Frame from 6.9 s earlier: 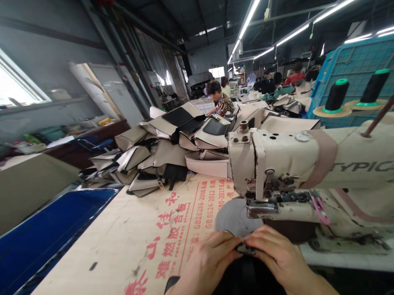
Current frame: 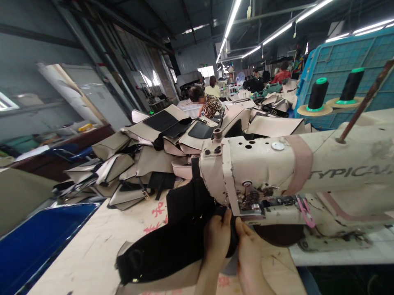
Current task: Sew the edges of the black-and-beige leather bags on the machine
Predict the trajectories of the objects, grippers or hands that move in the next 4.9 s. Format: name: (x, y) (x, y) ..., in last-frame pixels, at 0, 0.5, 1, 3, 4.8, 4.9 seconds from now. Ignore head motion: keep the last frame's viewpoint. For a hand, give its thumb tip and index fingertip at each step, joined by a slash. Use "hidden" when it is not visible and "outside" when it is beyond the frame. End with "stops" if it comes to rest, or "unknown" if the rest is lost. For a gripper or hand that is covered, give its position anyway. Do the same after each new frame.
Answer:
black-and-beige leather bag: (177, 238) (178, 237) (178, 242) (180, 248) (178, 241) (178, 241)
right hand: (238, 220)/(229, 222) (235, 222)/(231, 221) (235, 221)/(231, 222) (343, 243)/(343, 230) (238, 214)/(231, 222) (238, 214)/(232, 222)

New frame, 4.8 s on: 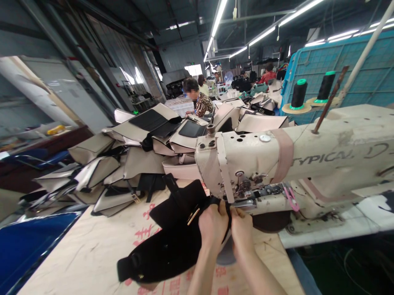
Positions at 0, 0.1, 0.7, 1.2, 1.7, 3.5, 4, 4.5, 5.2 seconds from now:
black-and-beige leather bag: (174, 238) (173, 238) (175, 234) (176, 234) (178, 228) (178, 226) (168, 241) (144, 289) (113, 294)
left hand: (221, 202)/(222, 215) (221, 202)/(222, 214) (221, 201)/(220, 209) (220, 201)/(221, 208) (220, 201)/(220, 208) (218, 201)/(219, 210) (206, 204)/(208, 218) (196, 226)/(202, 240) (176, 233)/(182, 247)
right hand: (231, 207)/(225, 215) (232, 206)/(226, 215) (233, 212)/(234, 224) stops

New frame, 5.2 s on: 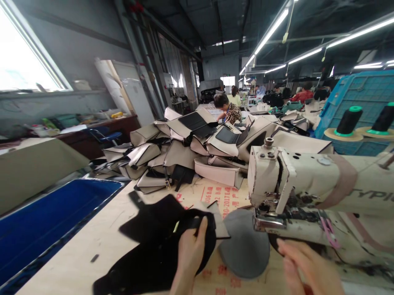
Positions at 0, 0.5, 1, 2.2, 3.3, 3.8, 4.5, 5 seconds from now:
black-and-beige leather bag: (161, 250) (182, 227) (187, 198) hidden hidden hidden hidden outside
left hand: (210, 219)/(212, 234) (233, 199)/(235, 207) (240, 185)/(236, 196) outside/(217, 272) outside unknown
right hand: (270, 252)/(263, 233) (256, 214)/(254, 207) (253, 207)/(258, 214) (271, 292)/(254, 268) outside outside outside (261, 257)/(251, 249)

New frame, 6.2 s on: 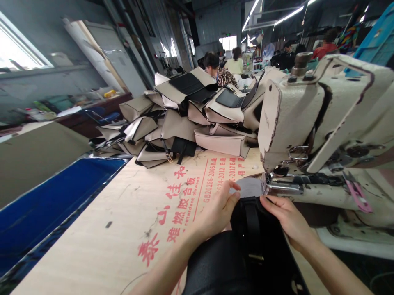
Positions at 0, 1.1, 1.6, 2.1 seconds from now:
black-and-beige leather bag: (246, 254) outside (285, 261) (285, 261)
left hand: (237, 194)/(239, 192) (259, 191)/(261, 186) (240, 175)/(245, 173) (241, 177)/(239, 182)
right hand: (263, 200)/(252, 205) (278, 246)/(262, 239) unknown

